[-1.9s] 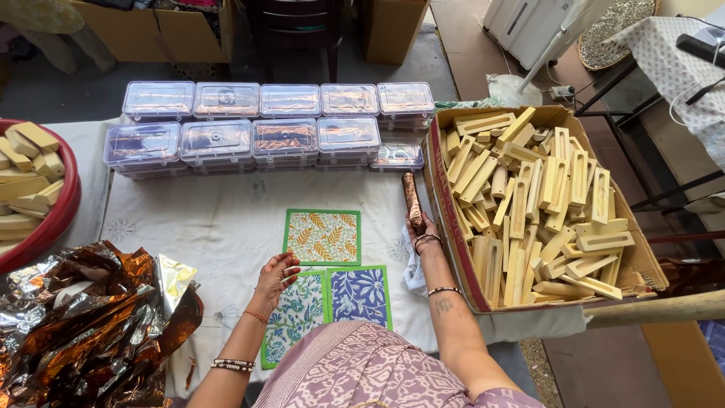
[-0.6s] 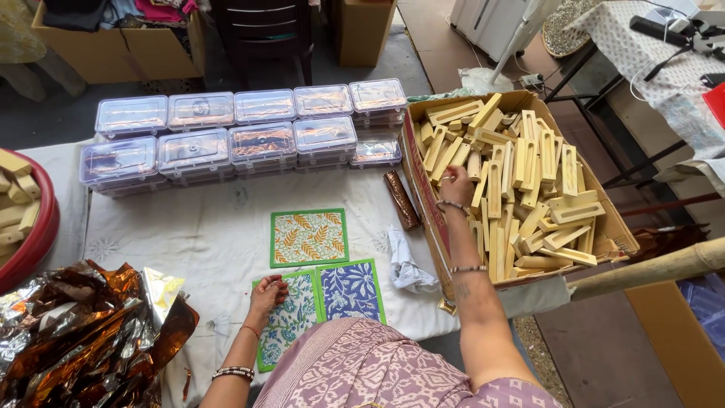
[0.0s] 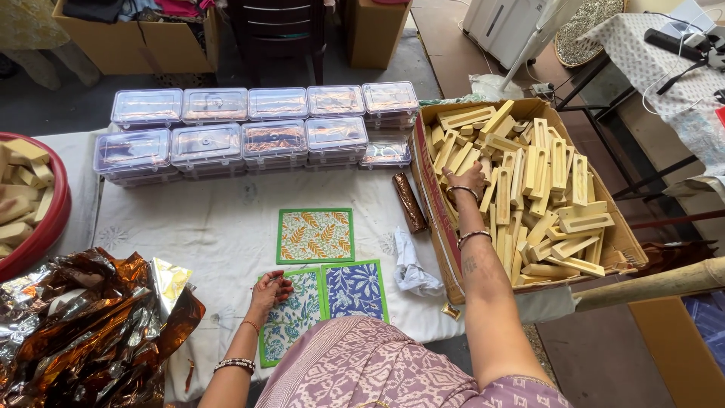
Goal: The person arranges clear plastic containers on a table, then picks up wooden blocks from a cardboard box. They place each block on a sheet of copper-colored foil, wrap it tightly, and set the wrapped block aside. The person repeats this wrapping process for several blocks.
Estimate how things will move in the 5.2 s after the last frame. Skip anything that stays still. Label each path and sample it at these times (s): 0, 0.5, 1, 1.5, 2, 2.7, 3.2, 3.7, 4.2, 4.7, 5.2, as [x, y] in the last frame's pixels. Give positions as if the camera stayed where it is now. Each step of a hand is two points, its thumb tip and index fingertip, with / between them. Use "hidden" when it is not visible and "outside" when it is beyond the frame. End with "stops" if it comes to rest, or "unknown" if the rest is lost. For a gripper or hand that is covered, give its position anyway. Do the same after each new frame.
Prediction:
slotted wooden block: hidden hidden [449, 167] [318, 236] [302, 285] stops
slotted wooden block: hidden hidden [455, 170] [325, 234] [311, 289] [263, 328] stops
left hand: [280, 277]/[283, 272] [281, 277]/[285, 272] [283, 278]/[286, 272] [285, 277]/[289, 271] [297, 260]/[291, 255] [401, 272]/[401, 247] [391, 266]/[405, 254] [327, 187]/[344, 179] [228, 96]/[250, 85] [235, 92]/[235, 76] [319, 274]/[318, 250]
right hand: [442, 172]/[476, 164] [452, 172]/[473, 168] [450, 177]/[468, 172] [351, 242]/[353, 225] [381, 263]/[384, 245] [324, 137]/[322, 121] [343, 114]/[331, 109] [352, 135]/[348, 123] [251, 258]/[236, 242] [254, 268]/[250, 258] [382, 271]/[393, 243]

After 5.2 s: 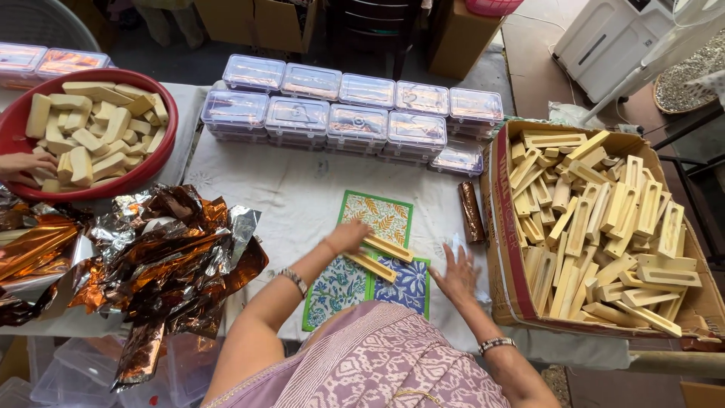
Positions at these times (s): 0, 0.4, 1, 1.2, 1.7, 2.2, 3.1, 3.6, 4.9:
slotted wooden block: [387, 247] [387, 247] [387, 247] [387, 247] [387, 247] [387, 247] [387, 226] [413, 183] [367, 176]
slotted wooden block: [370, 264] [379, 254] [419, 213] [430, 183] [430, 168] [388, 168] [339, 223] stops
pale blue cloth: [460, 258] [461, 249] [429, 173] [446, 182] [419, 161] [401, 202] [389, 210] [404, 194] [389, 213]
left hand: [370, 256]/[372, 234] [365, 259]/[361, 250] [413, 199]/[413, 217] [414, 190]/[413, 198] [414, 187]/[409, 194] [400, 162]/[400, 164] [372, 244]/[384, 207] [391, 194]/[391, 189] [359, 153]/[359, 152]
right hand: [429, 270]/[446, 245] [454, 258]/[456, 257] [440, 173]/[437, 182] [468, 173]/[453, 170] [429, 156]/[416, 157] [382, 188]/[382, 179] [385, 230]/[383, 212] [428, 185]/[407, 178] [379, 208]/[376, 208]

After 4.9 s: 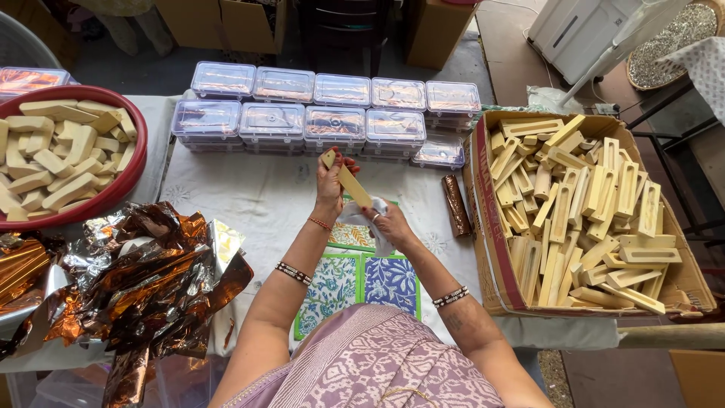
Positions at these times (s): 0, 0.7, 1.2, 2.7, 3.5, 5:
slotted wooden block: [347, 180] [398, 188] [352, 200] [345, 235] [345, 235] [345, 267]
slotted wooden block: [325, 227] [325, 227] hidden [395, 220] [365, 208] [387, 213]
pale blue cloth: [369, 219] [386, 194] [374, 233] [426, 186] [374, 226] [436, 247]
left hand: [340, 154]/[341, 153] [386, 202]/[382, 208] [356, 179]/[355, 179] [387, 225]/[390, 228] [371, 198]/[375, 197] [380, 231]/[378, 232]
right hand: [365, 208]/[363, 208] [391, 195]/[394, 189] [362, 226]/[365, 224] [437, 180]/[425, 180] [357, 227]/[361, 221] [399, 221]/[404, 216]

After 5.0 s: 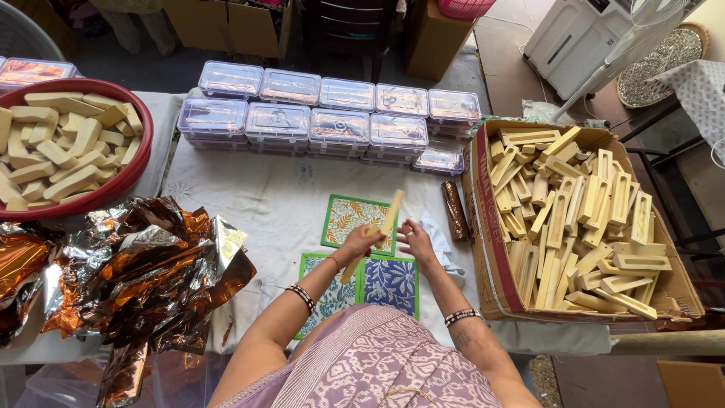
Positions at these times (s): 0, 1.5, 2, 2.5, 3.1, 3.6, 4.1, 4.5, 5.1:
slotted wooden block: [352, 266] [375, 201] [369, 208] [379, 217] [376, 226] [384, 259] [382, 258] [378, 268] [371, 280]
slotted wooden block: [391, 216] [380, 217] [392, 207] [387, 218] [372, 224] [377, 257] [376, 257] [378, 262] [376, 267]
left hand: [383, 234]/[380, 235] [365, 191]/[364, 190] [360, 189]/[374, 185] [369, 197]/[391, 198] [360, 221]/[354, 208] [366, 268]/[366, 244] [362, 264]/[368, 249] [363, 267]/[369, 253] [313, 232]/[301, 211]
right hand: [401, 225]/[406, 221] [376, 231]/[387, 212] [391, 211]/[393, 200] [395, 206]/[388, 206] [376, 239]/[378, 224] [387, 264]/[394, 245] [387, 270]/[389, 252] [391, 275]/[391, 257] [390, 279]/[391, 260]

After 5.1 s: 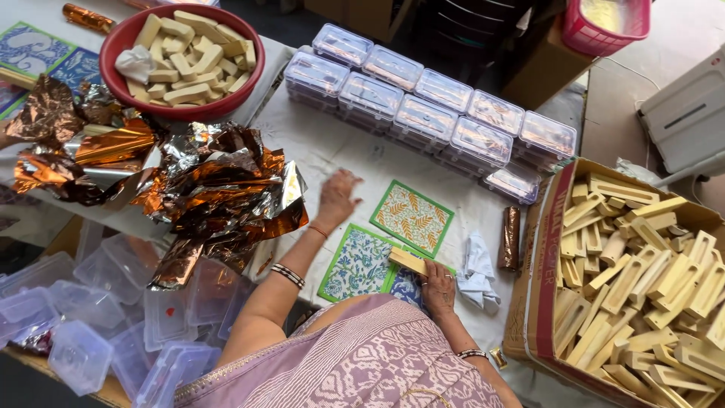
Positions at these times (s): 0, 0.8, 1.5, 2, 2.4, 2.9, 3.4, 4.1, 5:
copper and silver foil sheet: hidden [222, 167] [259, 166] [368, 198] [366, 195] [416, 216] [405, 196] [402, 200] [400, 205]
left hand: [363, 203]/[360, 179] [240, 169]/[218, 155] [292, 156]/[288, 163] [392, 247]/[394, 243] [394, 223]/[399, 223] [383, 201]/[384, 205] [380, 212]/[369, 206] [393, 230]/[400, 207] [375, 225]/[387, 201]
right hand: [419, 275]/[426, 257] [421, 276]/[428, 259] [421, 275]/[428, 259] [422, 276]/[430, 259] [424, 278]/[430, 259] [426, 276]/[432, 258] [424, 277]/[431, 258] [431, 285]/[437, 268] [432, 287]/[435, 268]

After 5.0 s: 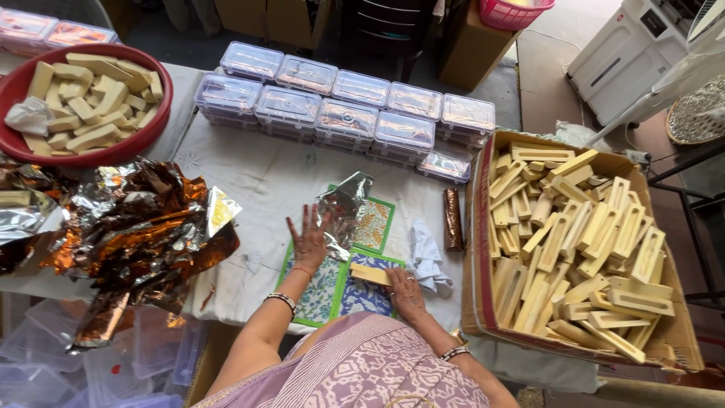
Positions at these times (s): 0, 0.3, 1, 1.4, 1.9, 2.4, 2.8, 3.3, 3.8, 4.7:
slotted wooden block: [370, 275] [369, 274] [377, 263] [344, 241] [347, 245] [346, 245] [347, 248] [347, 248] [354, 227] [330, 251]
slotted wooden block: [372, 271] [370, 269] [379, 259] [346, 236] [349, 239] [348, 241] [349, 243] [349, 243] [357, 223] [331, 247]
left hand: [321, 236]/[328, 210] [329, 247]/[326, 228] [325, 247]/[330, 222] [326, 251]/[321, 218] [317, 242]/[309, 228] [319, 244]/[315, 228] [316, 242]/[308, 225] [302, 236]/[303, 223] [343, 273]/[343, 253] [319, 260]/[319, 258]
right hand: [387, 287]/[386, 267] [386, 287]/[386, 268] [390, 279]/[391, 264] [359, 247]/[365, 235] [359, 256]/[363, 239] [358, 258]/[364, 240] [359, 258]/[364, 242] [361, 259]/[364, 242] [365, 243]/[369, 227] [345, 260]/[341, 241]

